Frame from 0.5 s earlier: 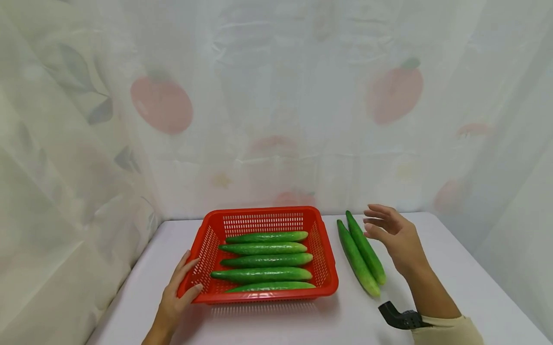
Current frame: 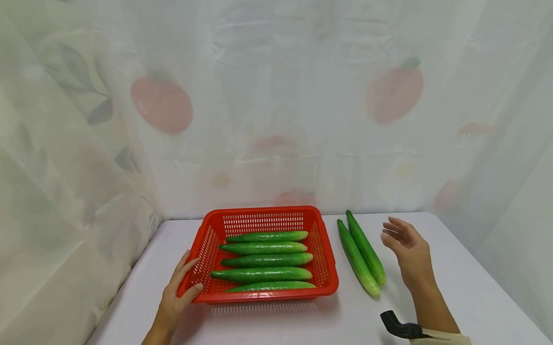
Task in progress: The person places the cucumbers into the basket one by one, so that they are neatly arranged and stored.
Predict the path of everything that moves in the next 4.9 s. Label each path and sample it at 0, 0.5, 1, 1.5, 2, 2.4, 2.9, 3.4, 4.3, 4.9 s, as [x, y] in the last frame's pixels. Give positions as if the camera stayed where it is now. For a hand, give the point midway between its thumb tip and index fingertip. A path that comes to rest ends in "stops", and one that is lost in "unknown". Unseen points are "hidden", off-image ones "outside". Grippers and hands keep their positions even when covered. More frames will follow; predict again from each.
green cucumber: [366, 248] [366, 248] [366, 248] [366, 248] [366, 248] [369, 246] [375, 247] [376, 242] [377, 237] [374, 231]
right hand: [380, 228] [381, 236] [376, 244] [368, 252] [368, 254] [377, 254] [384, 254] [387, 251] [389, 245] [390, 240]

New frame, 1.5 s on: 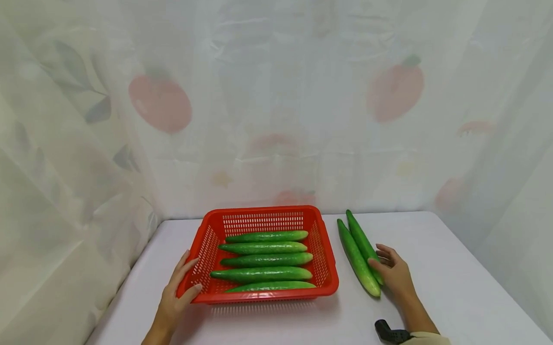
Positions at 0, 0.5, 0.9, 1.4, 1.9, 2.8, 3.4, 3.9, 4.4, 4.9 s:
green cucumber: [366, 248] [366, 247] [369, 246] [375, 247] [376, 242] [377, 236] [374, 231] [365, 228] [340, 222] [311, 221]
right hand: [368, 252] [368, 254] [377, 254] [384, 254] [387, 251] [389, 245] [390, 239] [382, 236] [360, 226] [330, 221]

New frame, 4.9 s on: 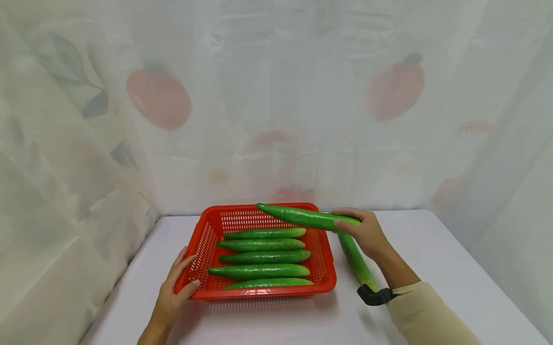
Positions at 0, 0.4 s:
green cucumber: [310, 218] [295, 224]
right hand: [328, 219] [313, 220]

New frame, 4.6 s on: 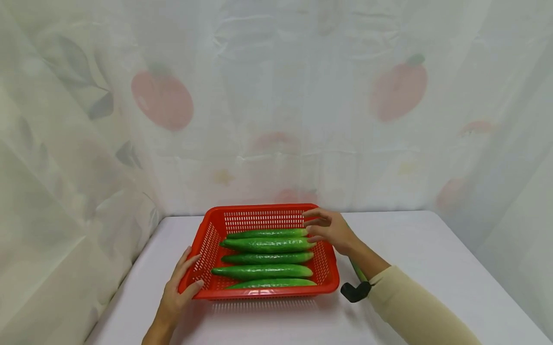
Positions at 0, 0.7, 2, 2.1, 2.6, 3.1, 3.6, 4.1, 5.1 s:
green cucumber: [357, 264] [357, 264] [357, 264] [357, 264] [357, 264] [357, 264] [357, 257] [360, 255] [370, 241]
right hand: [299, 223] [325, 218] [369, 244] [370, 247] [368, 255] [362, 262] [356, 266] [365, 267] [380, 255]

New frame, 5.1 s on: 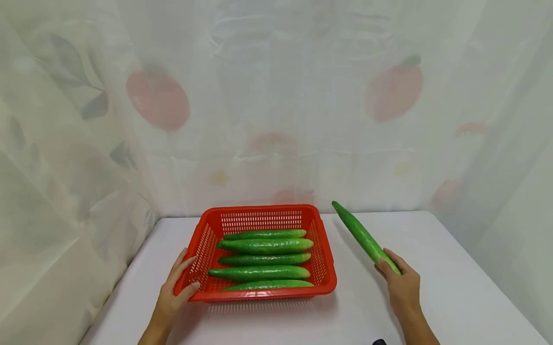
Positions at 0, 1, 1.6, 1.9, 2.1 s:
green cucumber: [367, 241] [338, 223] [305, 225] [291, 231] [286, 234]
right hand: [377, 256] [359, 236] [327, 233] [314, 235] [307, 236]

